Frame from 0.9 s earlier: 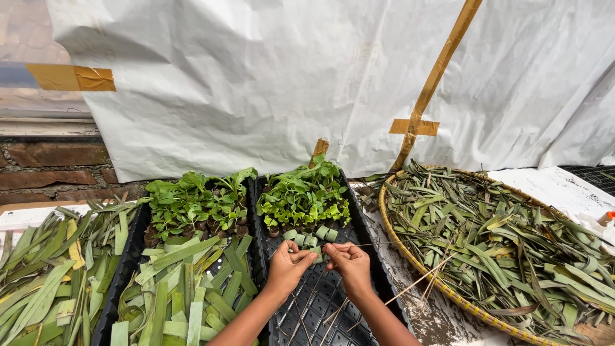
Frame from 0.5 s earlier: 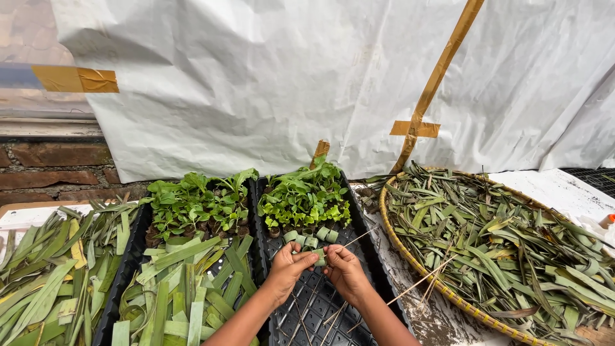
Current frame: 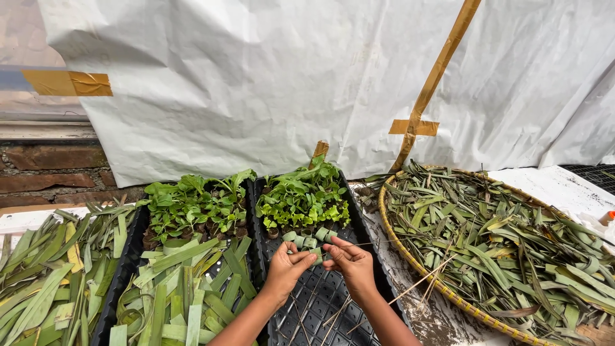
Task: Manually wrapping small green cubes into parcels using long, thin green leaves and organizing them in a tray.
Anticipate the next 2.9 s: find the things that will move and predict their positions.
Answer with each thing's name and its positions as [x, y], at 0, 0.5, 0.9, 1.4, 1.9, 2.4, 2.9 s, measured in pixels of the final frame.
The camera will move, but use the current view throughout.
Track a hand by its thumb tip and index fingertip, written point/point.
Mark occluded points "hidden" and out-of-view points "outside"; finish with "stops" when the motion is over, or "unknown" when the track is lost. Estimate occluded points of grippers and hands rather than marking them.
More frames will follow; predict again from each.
rolled green leaf ring: [316, 256] [322, 262] [314, 257] [318, 258] [316, 256] [319, 251] [345, 249]
thin wooden stick: [347, 247] [337, 258] [338, 250] [337, 248] [335, 255] [316, 280] [311, 285]
left hand: [313, 257]/[297, 252] [320, 268]/[303, 262] [312, 256]/[295, 252] [316, 259]/[301, 254] [314, 256]/[300, 253] [315, 258]/[308, 248] [312, 285]/[315, 275]
right hand: [330, 250]/[330, 238] [328, 252]/[324, 242] [330, 249]/[329, 245] [333, 248]/[332, 245] [342, 242]/[337, 240] [320, 257]/[323, 256] [355, 236]/[348, 241]

